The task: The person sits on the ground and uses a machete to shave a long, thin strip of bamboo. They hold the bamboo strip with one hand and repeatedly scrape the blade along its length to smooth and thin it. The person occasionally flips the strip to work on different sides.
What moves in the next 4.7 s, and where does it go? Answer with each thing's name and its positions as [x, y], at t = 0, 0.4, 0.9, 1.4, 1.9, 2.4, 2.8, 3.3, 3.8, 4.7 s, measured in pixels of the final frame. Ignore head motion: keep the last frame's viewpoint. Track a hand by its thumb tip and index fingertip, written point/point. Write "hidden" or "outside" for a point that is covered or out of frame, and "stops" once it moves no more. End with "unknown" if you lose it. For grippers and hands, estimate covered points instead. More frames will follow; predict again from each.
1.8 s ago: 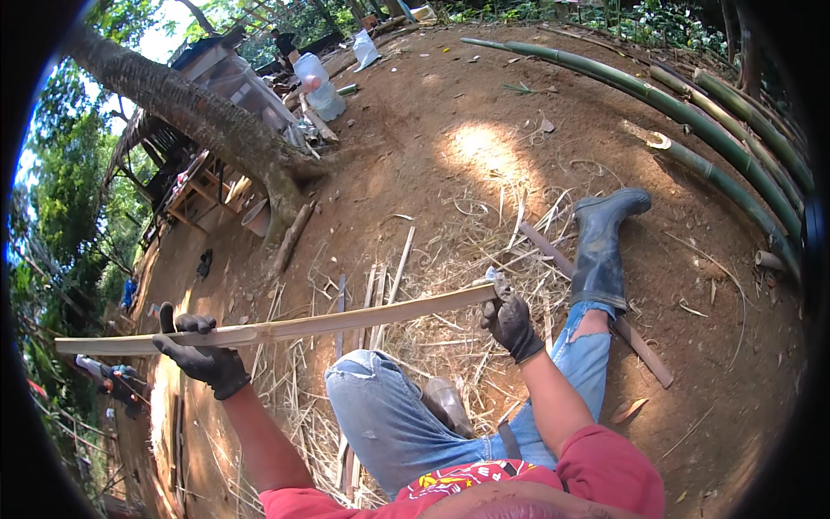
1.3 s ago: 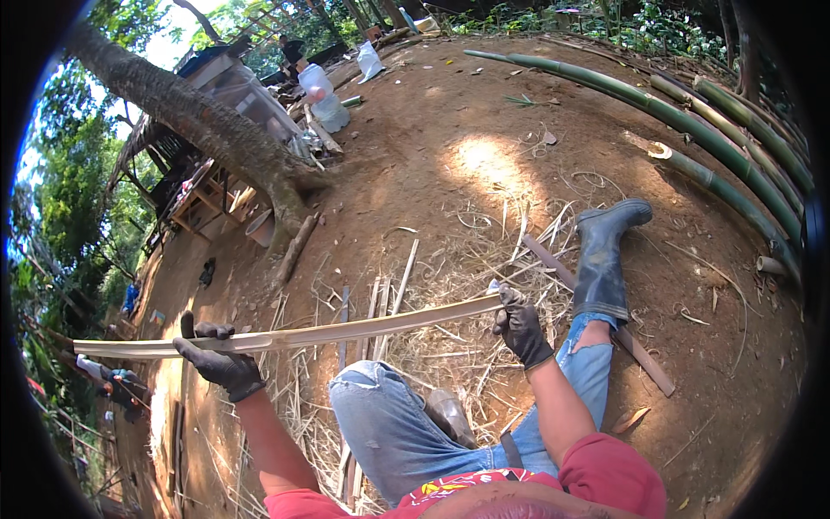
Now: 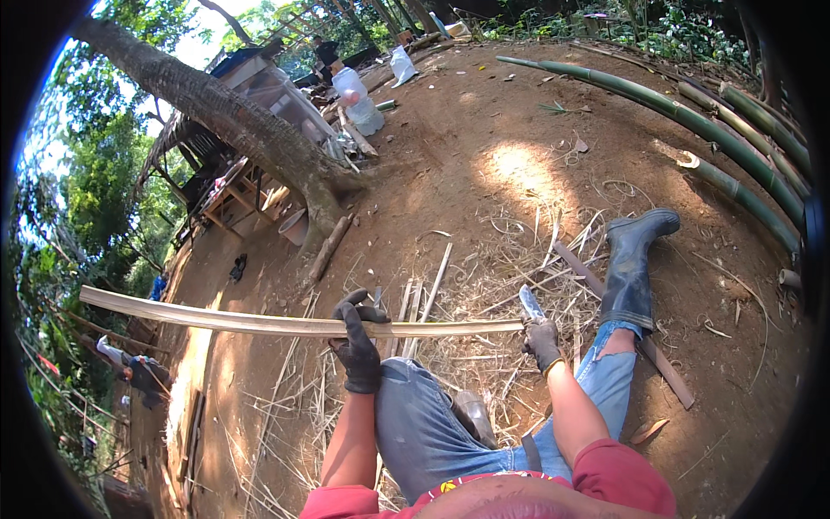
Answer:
long thin bamboo strip: [305, 327] [304, 328] [300, 327] [302, 331] [297, 328] [318, 284] [341, 277] [333, 283] [319, 268] [358, 277]
machete with wooden handle: [534, 311] [534, 311] [534, 311] [534, 311] [534, 311] [534, 311] [534, 311] [474, 315] [505, 303] [497, 299]
left hand: [347, 306]/[363, 296] [348, 307]/[362, 296] [335, 308]/[349, 294] [338, 311]/[352, 297] [329, 310]/[338, 293] [295, 272]/[307, 256] [297, 259]/[311, 249] [256, 256]/[285, 236] [249, 232]/[284, 235] [409, 294]/[408, 286]
right hand: [526, 321]/[525, 321] [522, 314]/[521, 317] [516, 321]/[516, 326] [518, 318]/[523, 327] [517, 324]/[515, 326] [543, 342]/[550, 326] [557, 347]/[563, 337] [537, 339]/[539, 333] [562, 302]/[560, 306] [489, 329]/[495, 324]

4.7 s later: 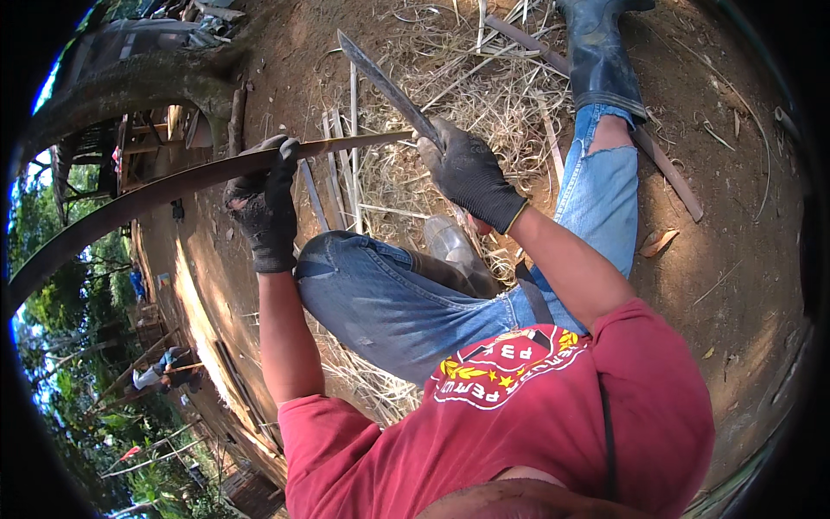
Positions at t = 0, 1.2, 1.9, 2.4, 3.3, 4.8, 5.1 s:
long thin bamboo strip: [214, 174] [274, 215] [285, 205] [288, 200] [286, 204] [276, 245] [278, 244]
machete with wooden handle: [405, 106] [368, 160] [407, 146] [417, 147] [441, 143] [321, 198] [365, 161]
left hand: [288, 151]/[284, 140] [295, 204]/[287, 201] [288, 201]/[282, 201] [287, 197]/[284, 198] [279, 202]/[278, 202] [297, 237]/[287, 230] [296, 234]/[288, 227]
right hand: [421, 146]/[429, 134] [402, 198]/[398, 177] [434, 169]/[430, 162] [448, 171]/[445, 163] [466, 165]/[469, 164] [375, 225]/[366, 207] [429, 183]/[423, 172]

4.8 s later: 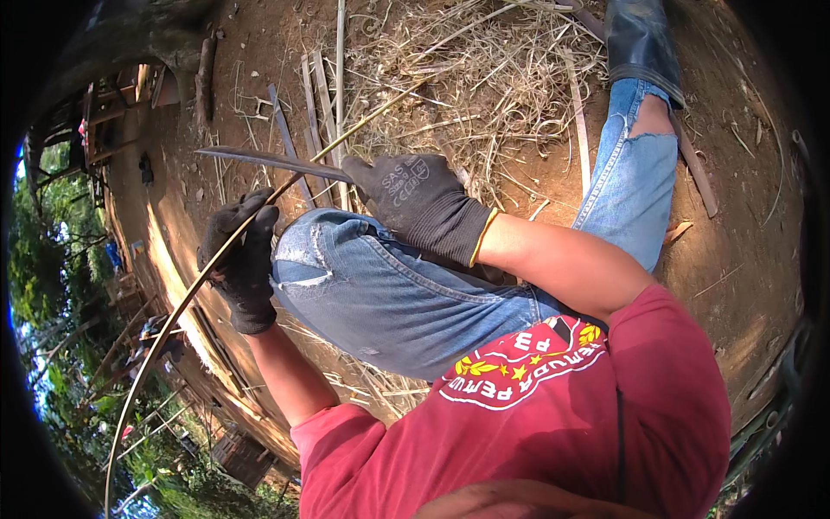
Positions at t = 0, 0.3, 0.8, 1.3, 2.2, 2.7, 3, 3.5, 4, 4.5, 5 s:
long thin bamboo strip: [246, 224] [248, 223] [249, 221] [246, 214] [249, 209] [252, 219] [258, 237] [257, 234] [255, 213] [258, 220] [255, 236]
machete with wooden handle: [309, 169] [398, 117] [414, 112] [418, 103] [446, 98] [408, 115] [300, 194] [369, 134] [409, 115] [456, 101] [461, 106]
left hand: [272, 212]/[260, 203] [271, 208]/[261, 199] [266, 206]/[256, 199] [267, 203]/[257, 201] [267, 201]/[259, 198] [267, 215]/[255, 211] [285, 223]/[266, 210] [285, 217]/[266, 204] [274, 213]/[259, 205] [273, 213]/[260, 206] [291, 219]/[272, 204]
right hand: [372, 191]/[360, 167] [435, 139]/[427, 125] [451, 125]/[445, 120] [457, 120]/[450, 114] [469, 113]/[471, 111] [439, 144]/[438, 131] [377, 205]/[364, 179] [418, 158]/[416, 144] [459, 135]/[455, 126] [483, 117]/[484, 115] [483, 125]/[489, 121]

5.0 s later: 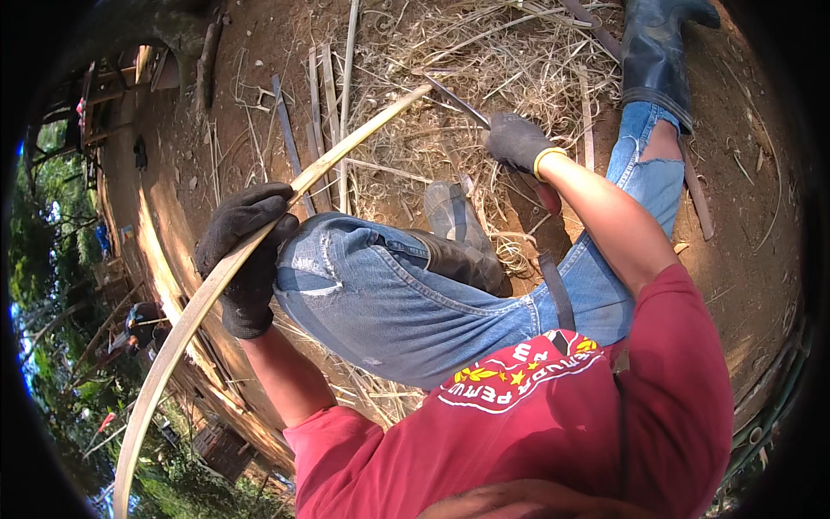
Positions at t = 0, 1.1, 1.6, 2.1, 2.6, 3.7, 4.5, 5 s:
long thin bamboo strip: [259, 235] [272, 227] [327, 214] [314, 231] [308, 243] [321, 237] [327, 244] [329, 250]
machete with wooden handle: [469, 112] [372, 155] [349, 181] [353, 162] [324, 182] [427, 121] [406, 127] [363, 176]
left hand: [298, 219]/[279, 203] [259, 256]/[257, 227] [322, 271]/[335, 272] [317, 273]/[324, 269] [316, 266]/[326, 267] [328, 281]/[328, 267] [352, 278]/[348, 274] [346, 281]/[346, 276]
right hand: [491, 133]/[496, 128] [431, 198]/[416, 161] [418, 207]/[400, 167] [423, 198]/[408, 161] [400, 206]/[390, 174] [456, 161]/[448, 141] [450, 163]/[447, 152] [435, 182]/[430, 166]

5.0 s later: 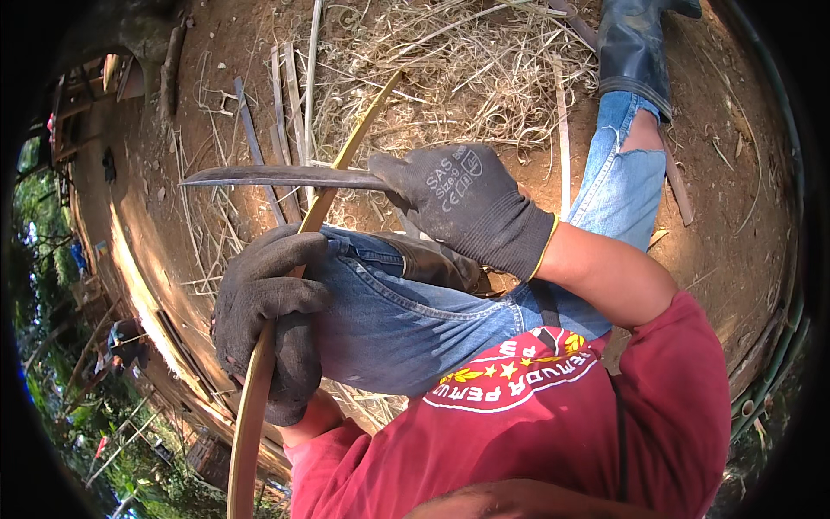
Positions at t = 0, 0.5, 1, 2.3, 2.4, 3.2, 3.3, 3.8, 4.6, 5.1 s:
long thin bamboo strip: [297, 270] [298, 270] [298, 263] [298, 222] [301, 216] [299, 213] [306, 215] [313, 228] [307, 227] [293, 260]
machete with wooden handle: [331, 178] [323, 179] [353, 144] [376, 109] [402, 93] [403, 91] [430, 87] [309, 185] [339, 154] [296, 209]
left hand: [319, 307]/[318, 295] [318, 306]/[317, 300] [312, 302]/[312, 292] [285, 310]/[284, 296] [281, 303]/[282, 293] [275, 297]/[277, 296] [288, 298]/[288, 298] [330, 316]/[315, 306] [326, 311]/[314, 305] [311, 305]/[312, 302]
right hand: [408, 180]/[402, 164] [392, 186]/[374, 161] [408, 172]/[398, 153] [421, 133]/[413, 126] [441, 112]/[433, 104] [443, 112]/[445, 111] [455, 103]/[456, 103] [386, 194]/[374, 169] [406, 190]/[398, 163] [387, 220]/[372, 182]

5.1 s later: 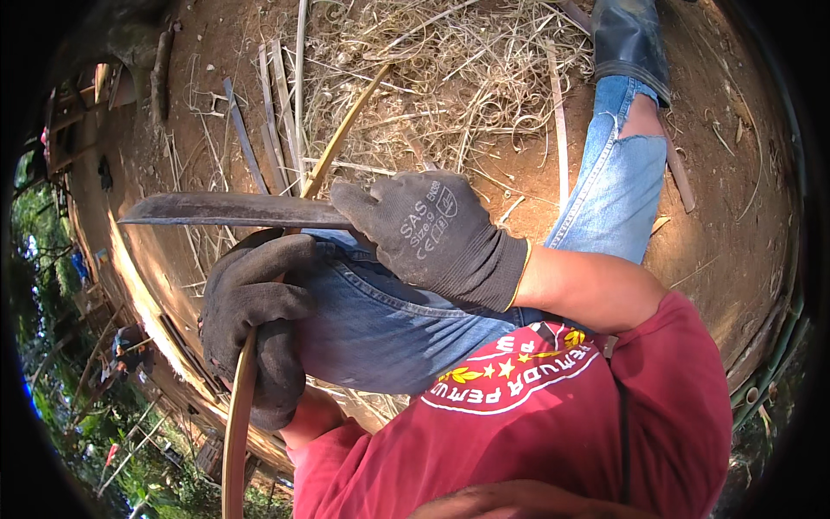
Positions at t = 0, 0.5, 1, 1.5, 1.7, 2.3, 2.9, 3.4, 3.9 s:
long thin bamboo strip: [278, 270] [296, 238] [290, 230] [291, 214] [295, 213] [295, 208] [240, 214] [232, 221] [243, 217]
machete with wooden handle: [285, 213] [370, 130] [358, 121] [389, 89] [406, 85] [424, 80] [372, 101] [369, 97] [366, 108]
left hand: [296, 316]/[301, 310] [309, 315]/[303, 310] [284, 317]/[292, 310] [280, 311]/[290, 312] [287, 309]/[289, 307] [285, 321]/[283, 317] [200, 282]/[210, 280] [196, 275]/[208, 269] [190, 280]/[210, 272]
right hand: [379, 220]/[362, 181] [409, 169]/[403, 142] [409, 141]/[412, 130] [435, 120]/[427, 109] [439, 108]/[436, 101] [450, 103]/[452, 100] [406, 135]/[409, 121] [401, 129]/[401, 113] [417, 121]/[412, 110]

